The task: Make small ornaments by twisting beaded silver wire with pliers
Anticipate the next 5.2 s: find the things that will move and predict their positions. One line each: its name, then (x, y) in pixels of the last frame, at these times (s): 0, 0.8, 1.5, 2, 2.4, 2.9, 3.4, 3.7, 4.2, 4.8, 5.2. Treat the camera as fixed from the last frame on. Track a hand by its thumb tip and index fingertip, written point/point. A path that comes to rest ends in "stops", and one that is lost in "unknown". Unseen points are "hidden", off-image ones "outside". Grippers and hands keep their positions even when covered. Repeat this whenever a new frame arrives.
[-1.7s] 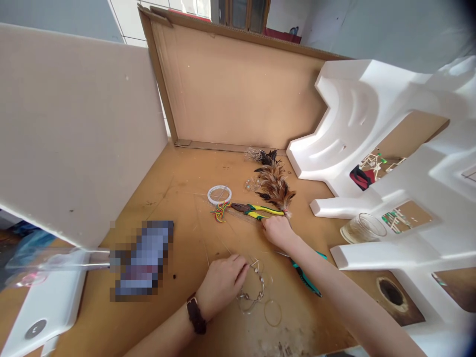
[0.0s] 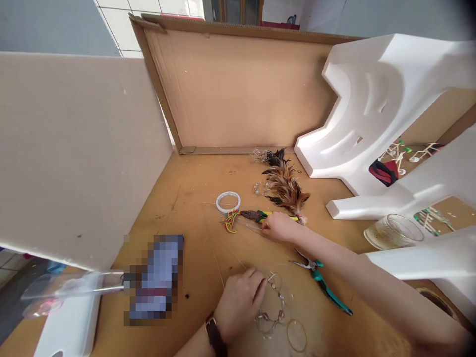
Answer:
teal-handled needle-nose pliers: (316, 270) (316, 270) (316, 270) (316, 270) (316, 270) (316, 270) (316, 270) (316, 270) (316, 270) (323, 264) (341, 237)
short silver wire piece: hidden (265, 241) (294, 262) (303, 262) (302, 259) (300, 255) (300, 249) (301, 237) stops
left hand: (262, 281)/(264, 286) (258, 273)/(262, 274) (298, 264)/(292, 266) (308, 260)/(297, 260) (306, 258)/(296, 261) (300, 251)/(292, 255) (302, 246)/(295, 250) (304, 237)/(298, 241) (302, 236)/(296, 240) (302, 231)/(297, 236) (300, 229)/(296, 234)
right hand: (267, 229)/(267, 231) (274, 245)/(271, 247) (298, 267)/(293, 269) (307, 265)/(303, 266) (305, 259)/(299, 260) (307, 260)/(303, 264) (307, 250)/(301, 253) (302, 241)/(302, 241) (332, 288)/(322, 256) (339, 274)/(333, 259) (358, 234)/(347, 221)

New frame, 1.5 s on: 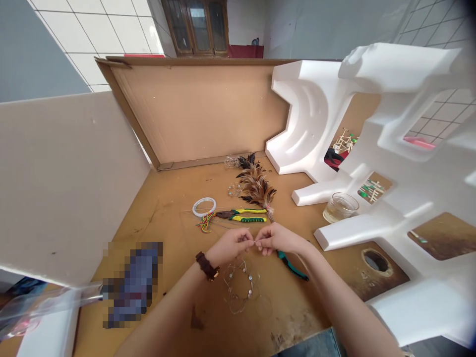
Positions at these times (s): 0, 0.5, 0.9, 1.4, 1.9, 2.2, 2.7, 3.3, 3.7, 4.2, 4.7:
teal-handled needle-nose pliers: (283, 257) (283, 257) (283, 257) (283, 257) (283, 257) (283, 257) (283, 257) (287, 243) (292, 215) (288, 215) (288, 215)
short silver wire piece: (254, 242) (264, 242) (262, 240) (261, 237) (261, 231) (259, 221) (255, 218) stops
left hand: (257, 243)/(253, 246) (266, 238)/(261, 242) (263, 237)/(258, 242) (259, 232)/(255, 238) (259, 227)/(256, 233) (258, 219)/(257, 224) (255, 218)/(254, 224) (251, 212)/(251, 219) stops
right hand: (257, 245)/(255, 249) (267, 243)/(266, 246) (265, 239)/(262, 241) (268, 240)/(266, 244) (267, 231)/(263, 236) (260, 223)/(260, 224) (289, 258)/(283, 235) (294, 246)/(289, 235) (297, 208)/(288, 200) (295, 205)/(285, 199) (294, 205)/(285, 201)

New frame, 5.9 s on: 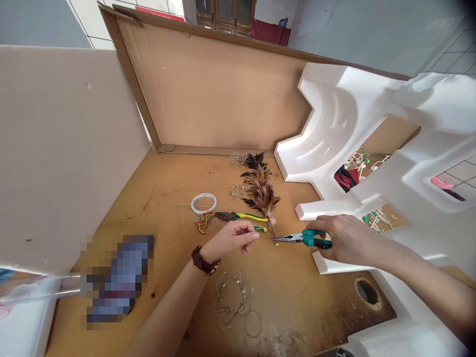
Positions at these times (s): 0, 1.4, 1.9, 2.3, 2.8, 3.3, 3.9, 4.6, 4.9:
teal-handled needle-nose pliers: (306, 238) (284, 239) (287, 246) (279, 259) (272, 264) stops
beaded silver wire ornament: (233, 297) (233, 297) (233, 297) (233, 297) (233, 297) (233, 297) (235, 297) (227, 288) (226, 288)
short silver wire piece: (260, 236) (252, 240) (256, 238) (252, 233) (243, 258) (240, 258) (247, 257) (235, 270) (232, 269)
left hand: (260, 236)/(253, 241) (258, 229)/(246, 240) (257, 233)/(248, 245) (252, 230)/(246, 242) (242, 257)/(235, 269) (239, 261)/(235, 267) (237, 268)/(234, 273) (227, 257)/(226, 265) (227, 257)/(226, 264)
right hand: (324, 244)/(308, 236) (301, 233)/(284, 227) (297, 258)/(288, 247) (283, 269)/(283, 259) (270, 271)/(270, 256) (242, 258)/(241, 263) (249, 256)/(247, 257) (242, 269)/(237, 273) (240, 271)/(235, 274)

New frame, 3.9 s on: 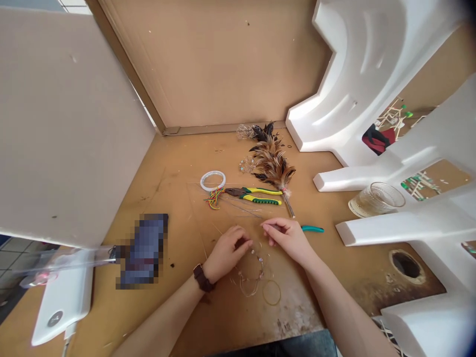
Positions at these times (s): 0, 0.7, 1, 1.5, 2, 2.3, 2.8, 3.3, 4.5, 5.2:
beaded silver wire ornament: (252, 268) (242, 258) (241, 258) (247, 258) (250, 267) (247, 259) (252, 253) (255, 254) (252, 257) (252, 258)
short silver wire piece: (262, 229) (250, 242) (247, 241) (249, 240) (249, 240) hidden hidden hidden hidden hidden
left hand: (252, 241)/(249, 246) (240, 230)/(241, 237) (240, 230)/(240, 237) (241, 236)/(245, 231) (246, 244)/(248, 244) (241, 235)/(241, 236) (243, 239)/(246, 239) (246, 243)/(253, 240) (243, 245)/(250, 240) (245, 240)/(250, 242)
right hand: (264, 227)/(262, 229) (257, 241)/(252, 244) (255, 243)/(249, 246) (255, 242)/(250, 246) (253, 241)/(251, 237) (254, 259)/(251, 244) (260, 236)/(258, 240) (262, 242)/(256, 236) (259, 243)/(246, 224) (260, 242)/(250, 223)

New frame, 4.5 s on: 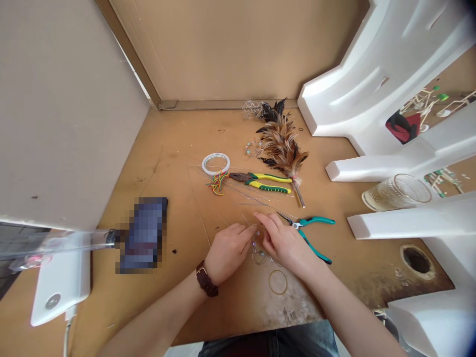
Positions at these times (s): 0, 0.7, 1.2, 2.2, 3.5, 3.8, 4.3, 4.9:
teal-handled needle-nose pliers: (300, 226) (300, 226) (300, 226) (301, 228) (303, 253) (304, 256) stops
beaded silver wire ornament: (260, 248) (261, 250) (258, 251) (250, 262) (248, 275) stops
left hand: (250, 235)/(257, 230) (253, 231)/(258, 232) (252, 227)/(256, 236) (247, 230)/(249, 241) (255, 239)/(257, 252) stops
right hand: (268, 234)/(254, 214) (270, 234)/(259, 213) (265, 235)/(259, 215) (313, 252)/(310, 221) (321, 262)/(312, 250) (323, 270)/(313, 254) (322, 269)/(311, 252) (321, 272)/(313, 257)

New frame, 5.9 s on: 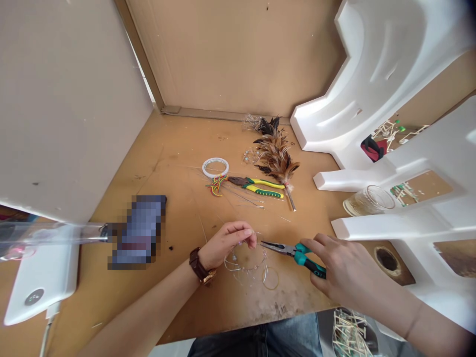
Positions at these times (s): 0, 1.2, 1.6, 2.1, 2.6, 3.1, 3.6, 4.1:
teal-handled needle-nose pliers: (299, 253) (306, 247) (305, 245) (303, 253) (293, 247) (296, 252) (295, 247) (294, 246)
beaded silver wire ornament: (248, 262) (260, 237) (258, 234) (258, 232) (258, 234) (259, 245) stops
left hand: (253, 231)/(254, 244) (251, 222)/(250, 223) (253, 224)/(254, 234) (252, 225)/(254, 234) (254, 227)/(256, 236) (256, 233)/(257, 240) stops
right hand: (315, 267)/(306, 251) (320, 259)/(312, 243) (317, 259)/(310, 241) (315, 265)/(307, 246) (302, 260)/(296, 243) (306, 263)/(299, 246) (306, 260)/(300, 238) (304, 253)/(300, 236)

